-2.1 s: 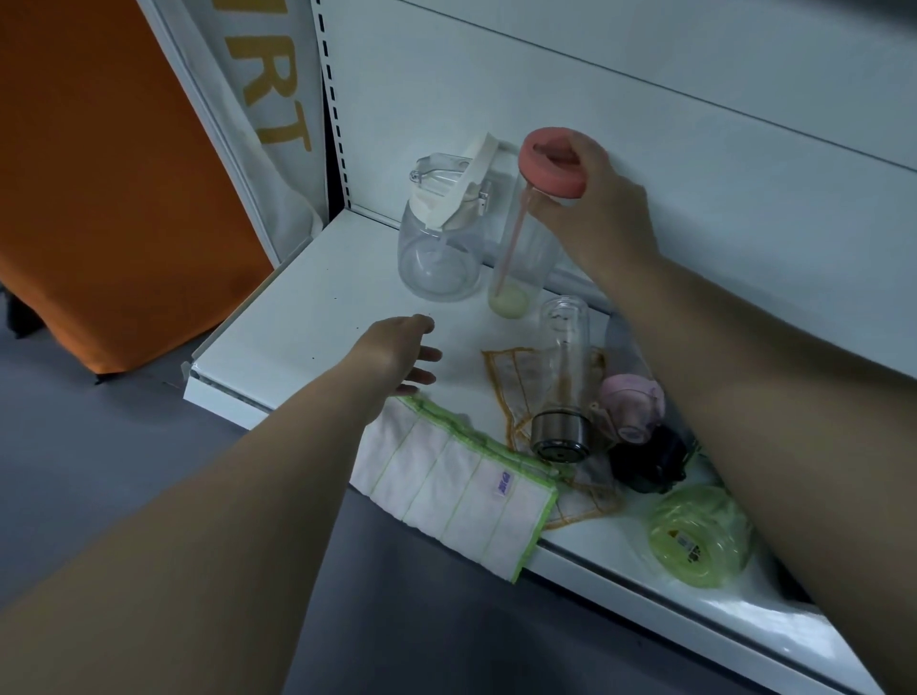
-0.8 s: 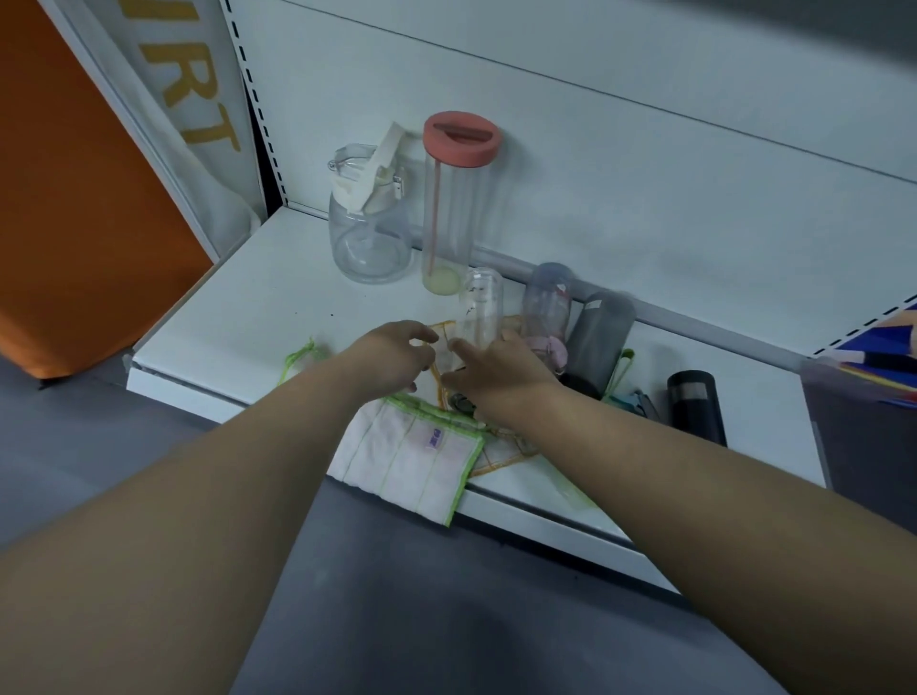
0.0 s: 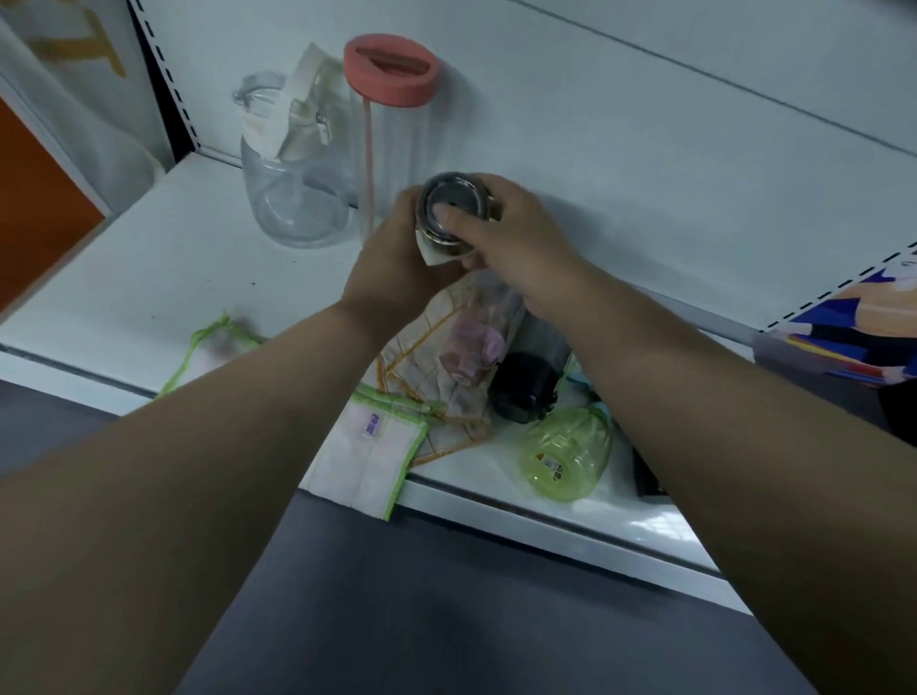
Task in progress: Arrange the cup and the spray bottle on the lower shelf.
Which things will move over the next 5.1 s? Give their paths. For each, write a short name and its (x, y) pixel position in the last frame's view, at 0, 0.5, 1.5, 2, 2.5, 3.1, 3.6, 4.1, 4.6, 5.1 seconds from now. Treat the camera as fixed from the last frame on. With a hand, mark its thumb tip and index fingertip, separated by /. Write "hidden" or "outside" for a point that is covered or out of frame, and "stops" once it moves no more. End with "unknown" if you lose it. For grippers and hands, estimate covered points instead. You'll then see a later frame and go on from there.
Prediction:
glass bottle with steel lid: (450, 229) (464, 196) stops
bottle with pink lid: (480, 327) (494, 297) (539, 229) (558, 221) (548, 221) (550, 231) stops
white towel with green edging: (344, 444) (344, 444) (344, 444) (344, 444) (344, 444) (344, 444) (344, 444) (344, 444) (296, 435) outside
white towel with orange edging: (430, 365) (430, 365) (430, 365) (437, 370) (441, 382) (431, 377) (419, 310) (449, 243) (416, 254) (96, 332)
left hand: (476, 263)/(440, 195) (486, 204)/(442, 161) (458, 210)/(427, 198) (454, 296)/(410, 279) (442, 332)/(450, 335) (414, 323)/(397, 340) (434, 270)/(442, 279) (301, 317)/(339, 305) (319, 450)/(322, 424) outside
right hand: (438, 210)/(455, 184) (454, 330)/(472, 299) (536, 190)/(540, 184) (620, 127)/(591, 155) (595, 124)/(587, 129) (543, 192)/(601, 122) (483, 281)/(457, 200) (479, 219)/(487, 221) (439, 231)/(458, 243) outside

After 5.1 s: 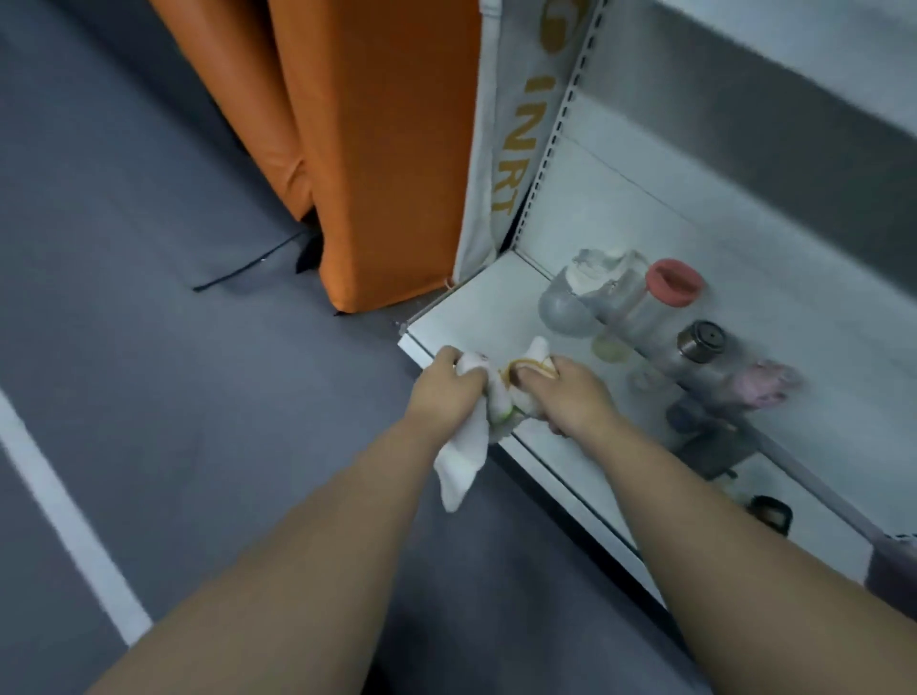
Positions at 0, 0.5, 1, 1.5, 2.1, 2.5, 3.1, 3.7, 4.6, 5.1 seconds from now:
black thermos: (769, 519) (769, 519) (769, 519) (769, 519) (769, 519) (769, 519) (769, 519) (769, 519) (769, 519) (768, 558)
white towel with orange edging: (524, 380) outside hidden hidden hidden hidden hidden hidden hidden hidden

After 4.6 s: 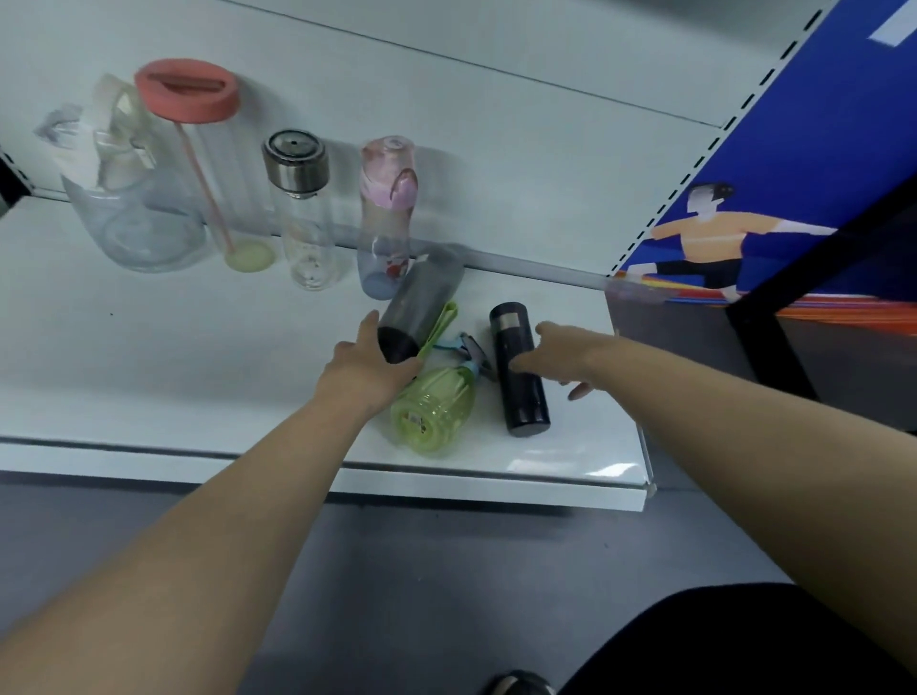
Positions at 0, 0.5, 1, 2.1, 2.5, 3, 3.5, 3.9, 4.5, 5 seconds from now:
gray bottle with black lid and green strap: (420, 304) (424, 305) (455, 284) (473, 220) (469, 224) (479, 232) (462, 220) stops
black thermos: (519, 368) (526, 366) (541, 312) (527, 259) (527, 258) (529, 261) (527, 251) stops
yellow-green spray bottle with blue trigger: (437, 401) (437, 401) (437, 401) (437, 401) (437, 401) (437, 401) (460, 400) (393, 369) outside hidden
left hand: (420, 358)/(371, 307) (431, 365)/(391, 312) (448, 322)/(435, 270) (486, 199)/(493, 132) (482, 197)/(503, 145) (496, 189)/(503, 138) (482, 424)/(447, 346) (404, 389)/(359, 351) outside unknown
right hand: (514, 363)/(533, 344) (516, 411)/(546, 332) (540, 322)/(553, 311) (525, 243)/(540, 203) (523, 238)/(539, 191) (524, 241)/(546, 181) (527, 242)/(535, 199) (404, 247)/(441, 261) outside unknown

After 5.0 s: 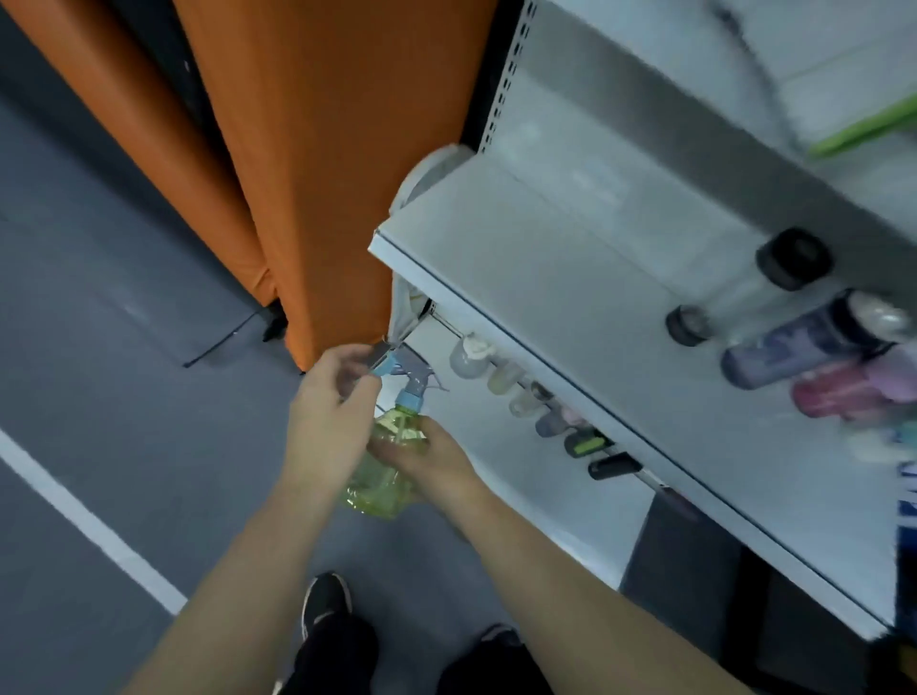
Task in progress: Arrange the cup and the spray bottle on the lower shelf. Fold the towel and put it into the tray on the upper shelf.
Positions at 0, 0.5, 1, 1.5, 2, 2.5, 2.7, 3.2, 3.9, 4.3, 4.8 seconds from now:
yellow-green spray bottle with blue trigger: (387, 459) (622, 317) hidden outside outside outside outside stops
white towel with green edging: (853, 79) (853, 79) (853, 79) (853, 79) (853, 79) (853, 79) outside (768, 39) outside outside outside
left hand: (367, 376)/(375, 347) (710, 22)/outside unknown
right hand: (361, 445)/(381, 435) (575, 299)/(620, 287) outside outside outside outside outside outside outside/(813, 40) outside outside

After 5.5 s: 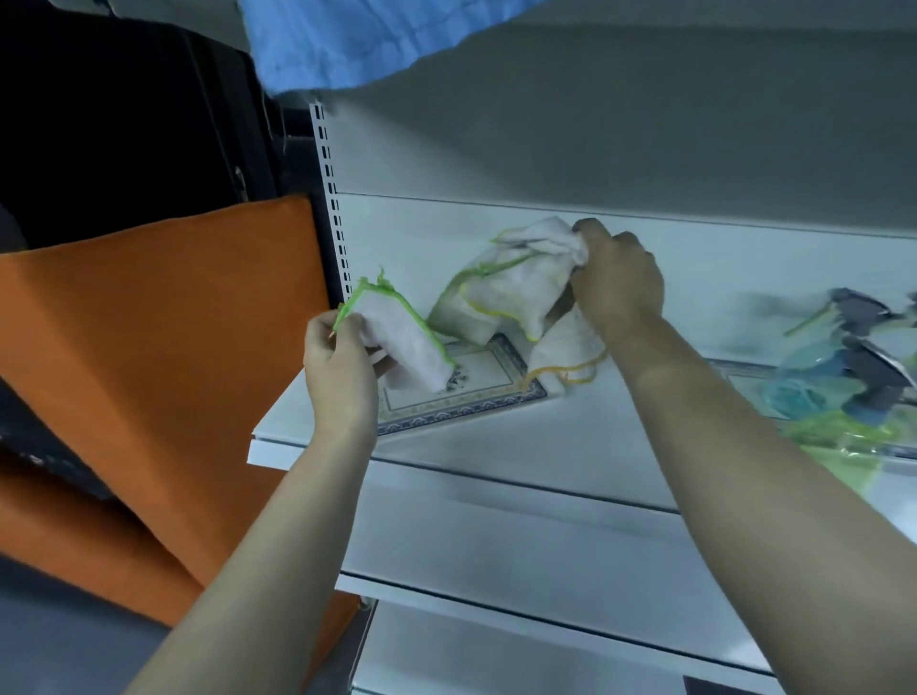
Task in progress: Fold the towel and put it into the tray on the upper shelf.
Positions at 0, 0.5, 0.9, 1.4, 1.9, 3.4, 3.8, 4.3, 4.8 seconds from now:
white towel with green edging: (401, 332) (438, 315) (423, 326) (426, 378) (456, 390) (412, 368) (405, 384) (401, 377) (408, 363)
white towel with orange edging: (569, 337) (592, 433) (592, 433) (592, 433) (592, 433) (592, 433) (592, 433) (592, 433) (565, 400)
bunch of white towels with yellow-green edging: (509, 284) (531, 391) stops
left hand: (348, 322)/(359, 318) (404, 301)/(412, 306) (392, 274)/(391, 274) (392, 252)/(407, 252) (427, 350)/(434, 355) (368, 367)/(391, 357) (353, 377)/(362, 357) (341, 392)/(355, 366) (364, 358)/(384, 330)
right hand: (591, 259)/(583, 235) (435, 334)/(454, 339) (447, 283)/(453, 283) (456, 310)/(451, 317) (483, 319)/(471, 330) (459, 343)/(439, 322) (449, 370)/(436, 354) (451, 351)/(453, 363) (582, 361)/(601, 328)

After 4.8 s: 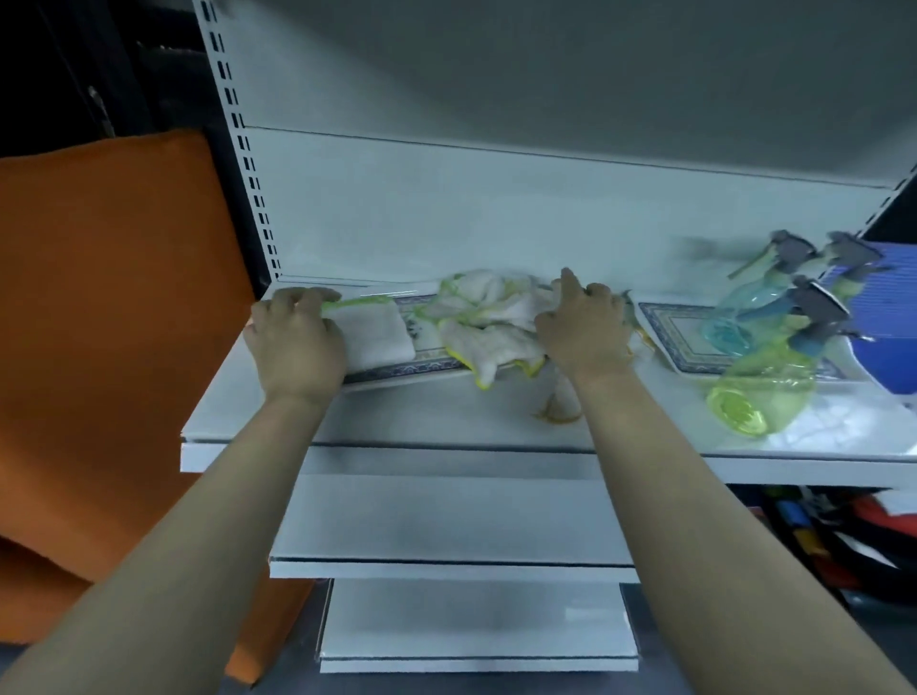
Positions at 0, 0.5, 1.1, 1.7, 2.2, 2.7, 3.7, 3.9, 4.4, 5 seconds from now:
white towel with green edging: (365, 334) (346, 329) stops
white towel with orange edging: (580, 365) (638, 342) hidden hidden hidden (494, 392) (490, 399) (460, 410) (459, 407) (432, 416)
bunch of white towels with yellow-green edging: (487, 322) (529, 314) (512, 309) stops
left hand: (312, 331)/(330, 298) (499, 334)/(505, 307) (477, 174)/(478, 179) (295, 118)/(326, 134) (274, 143)/(299, 172) (299, 275)/(316, 277) (336, 387)/(367, 366) (355, 407)/(370, 384) (445, 388)/(459, 366) (384, 360)/(399, 361)
right hand: (551, 316)/(565, 280) (598, 266)/(588, 269) (518, 164)/(506, 118) (479, 259)/(465, 239) (534, 144)/(516, 146) (501, 247)/(500, 253) (518, 354)/(524, 378) (522, 373)/(524, 372) (511, 343)/(519, 340) (468, 314)/(471, 278)

